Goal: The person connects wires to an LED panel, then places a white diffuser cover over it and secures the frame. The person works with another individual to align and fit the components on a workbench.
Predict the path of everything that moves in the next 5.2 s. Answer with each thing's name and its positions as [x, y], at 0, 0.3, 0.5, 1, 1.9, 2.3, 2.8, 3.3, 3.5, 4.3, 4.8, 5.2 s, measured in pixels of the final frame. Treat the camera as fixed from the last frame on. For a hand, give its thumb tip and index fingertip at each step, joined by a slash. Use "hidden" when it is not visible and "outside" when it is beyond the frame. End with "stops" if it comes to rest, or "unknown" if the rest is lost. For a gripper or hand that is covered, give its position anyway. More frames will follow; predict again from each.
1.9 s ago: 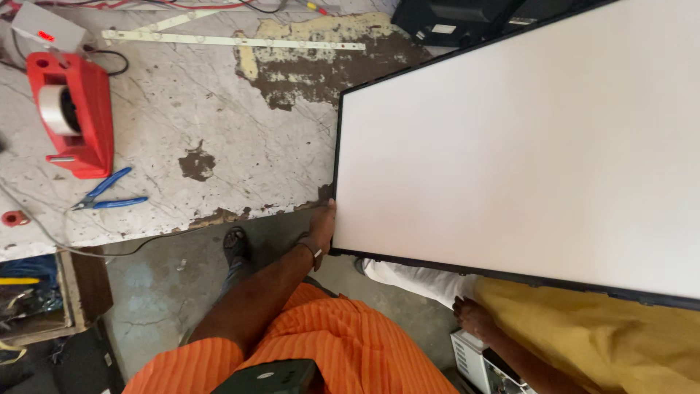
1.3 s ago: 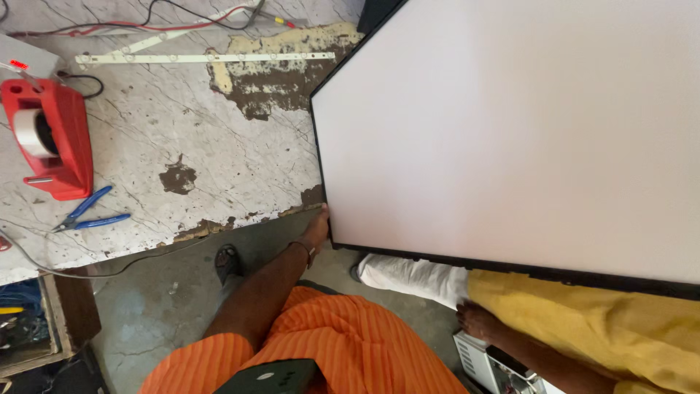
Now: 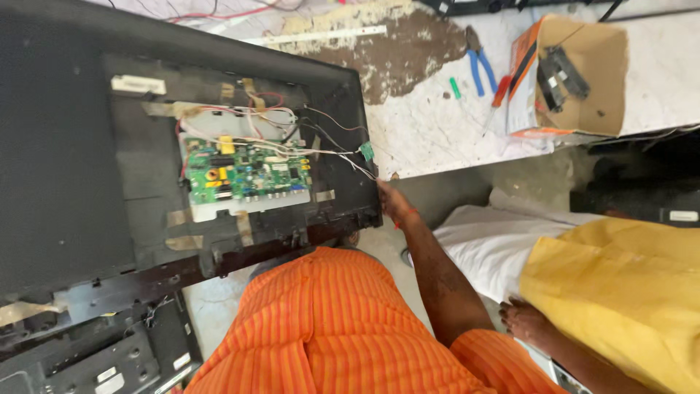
black LED TV panel with white front: [175, 153] [206, 179] [240, 162] [293, 151] [285, 139] [278, 146] [273, 152] [261, 159] [264, 166] [275, 146] stops
small green circuit board with white wires: [366, 152] [366, 152] [366, 152] [366, 152] [366, 152] [366, 152] [366, 152] [403, 178] [393, 215] [198, 229] stops
black cable: [323, 134] [323, 134] [323, 134] [323, 134] [323, 134] [323, 134] [323, 134] [323, 134] [351, 206] [323, 219] stops
right hand: [378, 180]/[364, 187] [399, 175]/[394, 179] [428, 170]/[427, 173] [446, 162]/[444, 164] [447, 161]/[452, 157] [427, 170]/[445, 160] [428, 166]/[456, 153] [410, 225]/[411, 223] [368, 258]/[375, 250] [279, 201]/[279, 187] [351, 109]/[341, 98] [319, 140]/[312, 123]

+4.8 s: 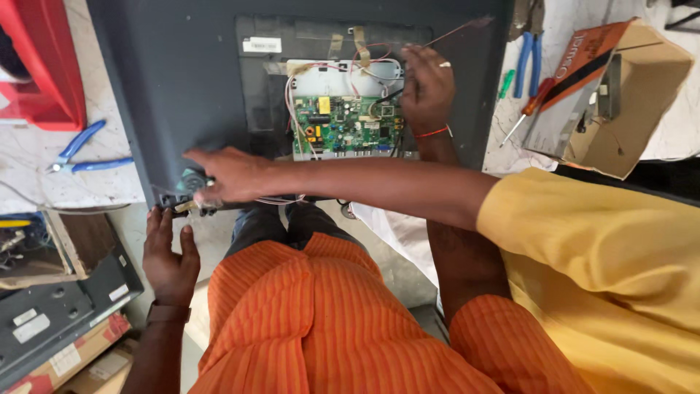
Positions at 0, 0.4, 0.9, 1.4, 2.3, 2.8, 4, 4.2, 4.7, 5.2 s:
left hand: [186, 225]/[166, 208] [186, 223]/[171, 209] [185, 220]/[172, 211] [183, 221]/[172, 211] [186, 221]/[173, 211] [185, 222]/[175, 212] [188, 224]/[174, 208] [188, 226]/[167, 202] [202, 219]/[190, 198] [203, 226]/[168, 203]
right hand: [414, 70]/[408, 55] [372, 104]/[369, 81] [371, 90]/[359, 77] [370, 91]/[361, 76] [370, 89]/[364, 78] [405, 96]/[417, 78] [334, 210]/[338, 193] [307, 225]/[304, 206] [274, 224]/[278, 221] [284, 131]/[276, 120]

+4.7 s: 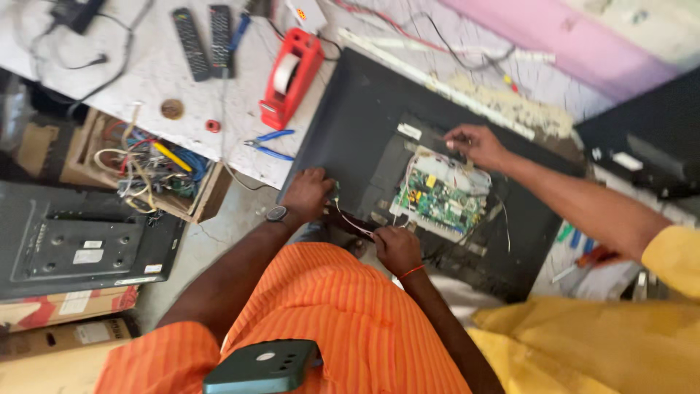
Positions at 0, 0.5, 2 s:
left hand: [327, 202]/[331, 183] [324, 207]/[318, 178] [249, 207]/[230, 195]
right hand: [373, 237]/[376, 237] [416, 182]/[414, 172] [558, 142]/[545, 137]

